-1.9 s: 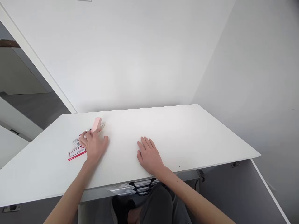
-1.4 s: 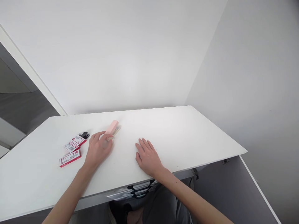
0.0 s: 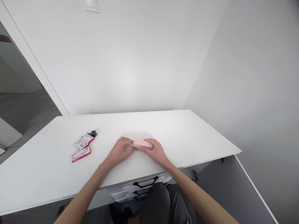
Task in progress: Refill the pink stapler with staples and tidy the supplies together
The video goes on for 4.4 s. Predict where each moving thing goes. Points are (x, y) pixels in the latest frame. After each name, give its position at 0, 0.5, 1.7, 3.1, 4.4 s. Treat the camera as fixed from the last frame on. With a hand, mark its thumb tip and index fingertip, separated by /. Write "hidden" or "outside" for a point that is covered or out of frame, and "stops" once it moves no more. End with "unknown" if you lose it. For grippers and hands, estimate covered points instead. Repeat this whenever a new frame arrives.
pink stapler: (143, 145) (145, 145) (149, 146) (144, 150) (152, 147)
left hand: (135, 146)/(137, 145) (142, 147)/(139, 150) (150, 151)/(149, 152) (139, 156)/(140, 151) (146, 157)/(150, 153)
right hand: (141, 147)/(142, 142) (144, 146)/(144, 143) (149, 142)/(148, 139) (149, 145)/(148, 140) (151, 145)/(149, 141)

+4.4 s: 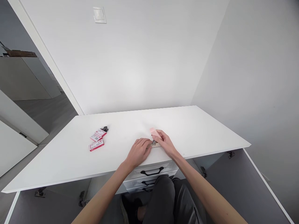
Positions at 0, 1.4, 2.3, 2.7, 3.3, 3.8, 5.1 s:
red and white staple box: (97, 145) (97, 145) (112, 147) (128, 146) (128, 148) (129, 151) (131, 152)
left hand: (151, 147)/(154, 144) (142, 146)/(145, 141) (109, 152)/(107, 146) (124, 152)/(123, 144) (125, 154)/(124, 147) (127, 155)/(126, 149) (130, 159)/(128, 149)
right hand: (154, 136)/(153, 133) (164, 129)/(154, 133) (184, 141)/(179, 140) (143, 157)/(139, 158) (137, 158)/(135, 158) (138, 159)/(135, 158) (136, 153)/(138, 146)

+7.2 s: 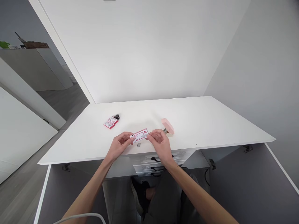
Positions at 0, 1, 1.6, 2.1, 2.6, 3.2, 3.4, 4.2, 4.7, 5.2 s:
red and white staple box: (140, 135) (132, 131) (104, 131) stops
small strip of metal staples: (139, 144) (139, 144) (139, 144) (139, 144) hidden hidden hidden (136, 134) (142, 132) (158, 127)
left hand: (135, 139)/(134, 136) (129, 132)/(130, 134) (103, 129)/(98, 128) (135, 144)/(136, 141) (141, 140)/(140, 140) (141, 134)/(139, 135) (141, 134)/(140, 136) (135, 136)/(135, 133) (143, 132)/(143, 132) (158, 128)/(159, 127)
right hand: (148, 135)/(152, 134) (159, 139)/(156, 137) (184, 129)/(182, 129) (185, 129)/(182, 129) (185, 129)/(182, 129) (186, 129)/(183, 129) (186, 129)/(183, 129) (186, 129)/(183, 129) (184, 130)/(181, 130) (182, 131)/(180, 131)

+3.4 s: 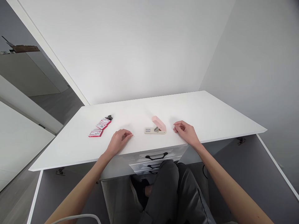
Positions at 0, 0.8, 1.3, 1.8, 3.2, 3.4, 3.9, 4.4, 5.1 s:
small strip of metal staples: hidden (128, 135) (133, 132) (149, 127) (157, 128) (157, 128) hidden hidden hidden
left hand: (132, 134)/(131, 136) (126, 137)/(127, 133) (133, 133)/(134, 132) (149, 128)/(150, 126) (156, 128)/(158, 128) (156, 128)/(158, 128) (158, 130)/(157, 126) (152, 131)/(160, 119) (151, 130)/(157, 121)

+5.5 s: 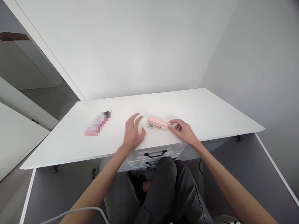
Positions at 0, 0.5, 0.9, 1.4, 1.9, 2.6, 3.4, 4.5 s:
pink stapler: (157, 123) (156, 123) (159, 116) stops
red and white staple box: (92, 132) (91, 131) (133, 128) (153, 120) (155, 123) stops
pair of red and white staple boxes: (100, 121) (100, 121) (100, 121) (100, 121) (100, 121) (100, 119) (145, 121) (155, 119)
left hand: (142, 128)/(144, 117) (99, 132)/(83, 126) (134, 133)/(128, 120) (154, 126)/(150, 111) (137, 121)/(134, 112) (108, 120)/(96, 114) (150, 126)/(145, 112) (153, 114)/(148, 107)
right hand: (170, 127)/(170, 124) (160, 129)/(164, 128) (160, 123)/(164, 124) (159, 123)/(162, 117) (163, 118)/(164, 114) (165, 117)/(165, 115) (166, 117)/(165, 115) (163, 117)/(162, 116)

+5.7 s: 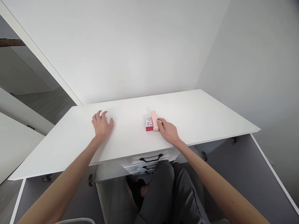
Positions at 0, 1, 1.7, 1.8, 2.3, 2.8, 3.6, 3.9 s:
black binder clip: (108, 118) (134, 115) (145, 117) (147, 117) stops
left hand: (113, 119)/(108, 113) (134, 120)/(135, 113) (141, 124)/(143, 110) (142, 125)/(143, 110) (140, 127)/(142, 111) (135, 128)/(138, 115) (108, 129)/(109, 123) (108, 129)/(110, 123)
right hand: (159, 122)/(156, 121) (160, 121)/(157, 121) (160, 120)/(157, 122) (160, 120)/(157, 122) (160, 120)/(157, 123) (161, 120)/(158, 122) (124, 127)/(131, 119) (129, 124)/(136, 116)

